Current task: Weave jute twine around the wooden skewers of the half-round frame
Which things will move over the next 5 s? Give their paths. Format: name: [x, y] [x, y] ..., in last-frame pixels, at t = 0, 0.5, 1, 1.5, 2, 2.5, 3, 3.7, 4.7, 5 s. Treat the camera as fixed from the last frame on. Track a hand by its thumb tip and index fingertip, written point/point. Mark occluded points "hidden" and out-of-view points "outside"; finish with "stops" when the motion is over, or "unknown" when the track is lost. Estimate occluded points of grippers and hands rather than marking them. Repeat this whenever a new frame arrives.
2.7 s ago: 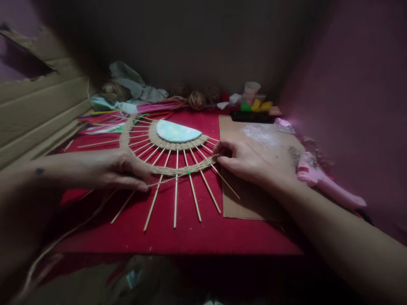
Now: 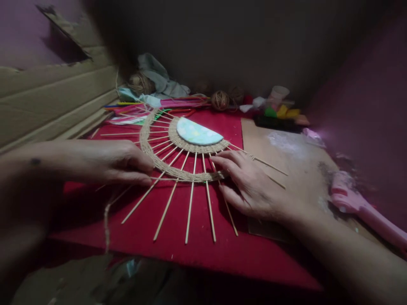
half-round skewer frame with woven jute: [192, 151] [199, 152] [205, 151] [209, 161] [211, 159] [211, 159] [211, 159] [204, 155] stops
jute twine strand: [153, 179] [163, 169] [177, 171] [184, 186] [186, 188] [184, 185] [182, 183] [181, 184] [180, 196] [179, 197]
bundle of colorful pipe cleaners: [159, 103] [159, 103] [159, 103] [159, 103] [152, 108] [155, 102] [164, 100] stops
left hand: [152, 183]/[136, 188] [162, 173]/[157, 182] [179, 176]/[169, 185] [184, 192]/[179, 199] [182, 197]/[181, 200] [181, 197]/[179, 199] [180, 187]/[172, 197] [183, 189]/[169, 198] [170, 204]/[177, 206] [172, 204]/[177, 206]
right hand: [221, 185]/[210, 162] [231, 177]/[218, 171] [243, 171]/[230, 170] [243, 162]/[232, 164] [151, 108]/[151, 105] [155, 100]/[155, 100] [223, 119]/[217, 121] [230, 174]/[222, 169] [246, 163]/[236, 154] [243, 163]/[237, 156]

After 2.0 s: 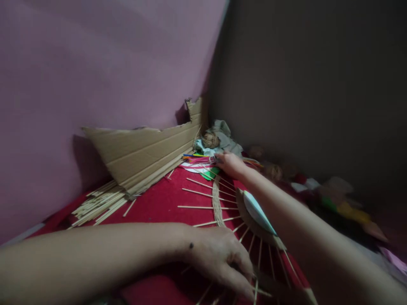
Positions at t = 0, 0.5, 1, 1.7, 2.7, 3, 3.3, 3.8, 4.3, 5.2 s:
half-round skewer frame with woven jute: [248, 225] [248, 225] [248, 225] [243, 216] [242, 215] [244, 215] [245, 216] [246, 217] [246, 214] [247, 213]
jute twine strand: [254, 289] [253, 285] [252, 280] [252, 282] [252, 304] [248, 302] [248, 302] outside outside outside
bundle of colorful pipe cleaners: [215, 159] [216, 152] [225, 154] stops
left hand: [253, 304]/[243, 301] [246, 298]/[239, 296] [253, 290]/[237, 293] [256, 294]/[236, 295] outside outside outside outside outside outside
right hand: [218, 162]/[216, 158] [220, 153]/[217, 152] [310, 225]/[297, 219] [309, 298]/[299, 283] [333, 294]/[318, 270] [334, 297]/[324, 279] outside/[321, 292] outside outside [291, 304]/outside

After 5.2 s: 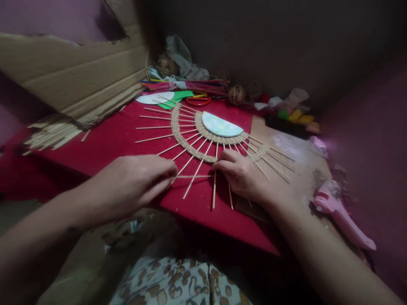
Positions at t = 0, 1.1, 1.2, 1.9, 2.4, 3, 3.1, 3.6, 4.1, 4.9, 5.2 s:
half-round skewer frame with woven jute: [215, 141] [208, 139] [209, 140] [211, 143] [210, 142] [210, 141] [210, 142] [206, 141] [210, 143] stops
jute twine strand: [178, 176] [166, 152] [166, 154] [156, 193] [157, 152] [163, 136] [162, 137] [163, 138] [149, 143] [141, 149] [162, 127]
left hand: [173, 181]/[171, 183] [167, 153]/[165, 160] [167, 155]/[164, 162] [152, 197]/[155, 201] [154, 152]/[151, 156] [159, 135]/[159, 137] [158, 135]/[158, 138] [157, 136]/[156, 137] [146, 143]/[148, 147] [136, 148]/[137, 151] [155, 123]/[156, 126]
right hand: [220, 167]/[212, 174] [205, 155]/[199, 160] [193, 155]/[190, 162] [189, 162]/[190, 167] [201, 152]/[190, 154] [204, 156]/[187, 148] [203, 156]/[186, 150] [183, 142]/[176, 145] [176, 144]/[176, 148] [177, 142]/[176, 149] [184, 132]/[181, 134]

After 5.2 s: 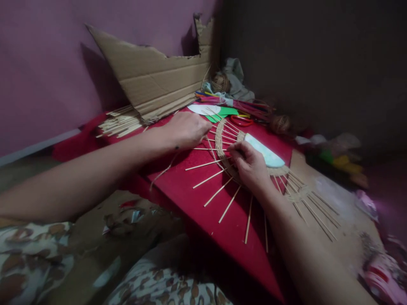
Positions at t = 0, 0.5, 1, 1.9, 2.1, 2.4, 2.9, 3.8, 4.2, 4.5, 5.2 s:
half-round skewer frame with woven jute: [256, 169] [255, 166] [253, 166] [254, 169] [253, 168] [252, 168] [249, 164] [245, 160] [245, 159] [256, 157] [260, 165]
jute twine strand: [208, 138] [208, 133] [204, 130] [181, 138] [183, 134] [203, 124] [167, 149] [171, 140] [169, 144] [175, 149] [180, 148]
left hand: [205, 134]/[202, 135] [207, 130]/[203, 131] [202, 126]/[201, 126] [176, 135]/[175, 139] [180, 131]/[177, 135] [201, 119]/[200, 120] [212, 123]/[207, 125] [209, 122]/[202, 123] [211, 124]/[205, 125] [220, 132]/[214, 134] [217, 136]/[213, 137]
right hand: [233, 150]/[229, 152] [221, 157]/[216, 149] [221, 154]/[215, 153] [214, 139]/[213, 137] [214, 140]/[212, 139] [211, 142]/[210, 145] [210, 142]/[206, 145] [239, 153]/[246, 137] [242, 155]/[240, 140] [253, 158]/[246, 146] [236, 148]/[227, 144]

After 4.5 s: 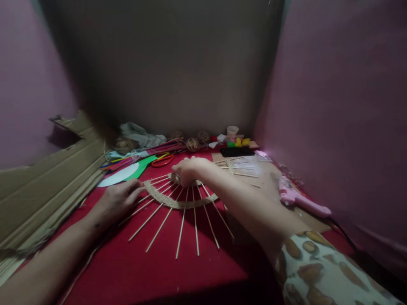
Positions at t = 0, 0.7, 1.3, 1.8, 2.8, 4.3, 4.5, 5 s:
jute twine strand: [99, 246] [107, 238] [109, 227] [92, 232] [103, 225] [90, 221] [90, 221] [104, 221]
left hand: [144, 189]/[142, 192] [144, 194]/[142, 197] [135, 197]/[133, 203] [127, 210]/[119, 214] [132, 195]/[122, 200] [112, 196]/[108, 200] [108, 198]/[106, 201] [125, 179]/[123, 182]
right hand: [186, 185]/[178, 179] [166, 190]/[157, 193] [156, 191]/[147, 195] [146, 196]/[147, 198] [153, 191]/[148, 195] [147, 184]/[145, 185] stops

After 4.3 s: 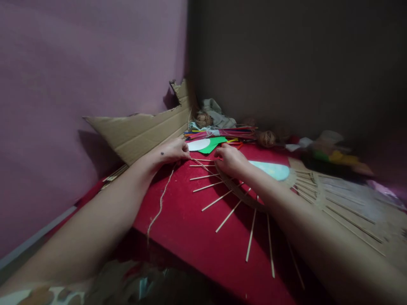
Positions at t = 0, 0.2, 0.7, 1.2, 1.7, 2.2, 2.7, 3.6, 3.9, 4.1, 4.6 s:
jute twine strand: [173, 171] [173, 171] [180, 175] [191, 174] [190, 174] [179, 181] [178, 181] [181, 186] [178, 185] [179, 185] [175, 186]
left hand: [189, 158]/[187, 160] [187, 159]/[185, 160] [201, 149]/[198, 150] [217, 150]/[220, 148] [217, 143]/[217, 140] [194, 167]/[191, 169] [187, 166]/[188, 166] [211, 184]/[207, 186] [209, 185]/[205, 187] [209, 187]/[205, 188] [205, 186]/[201, 189]
right hand: [218, 160]/[214, 161] [215, 157]/[212, 160] [216, 158]/[212, 160] [219, 154]/[217, 153] [215, 160]/[213, 157] [217, 161]/[212, 162] [213, 164]/[211, 165] [216, 160]/[210, 164] [212, 159]/[209, 162] stops

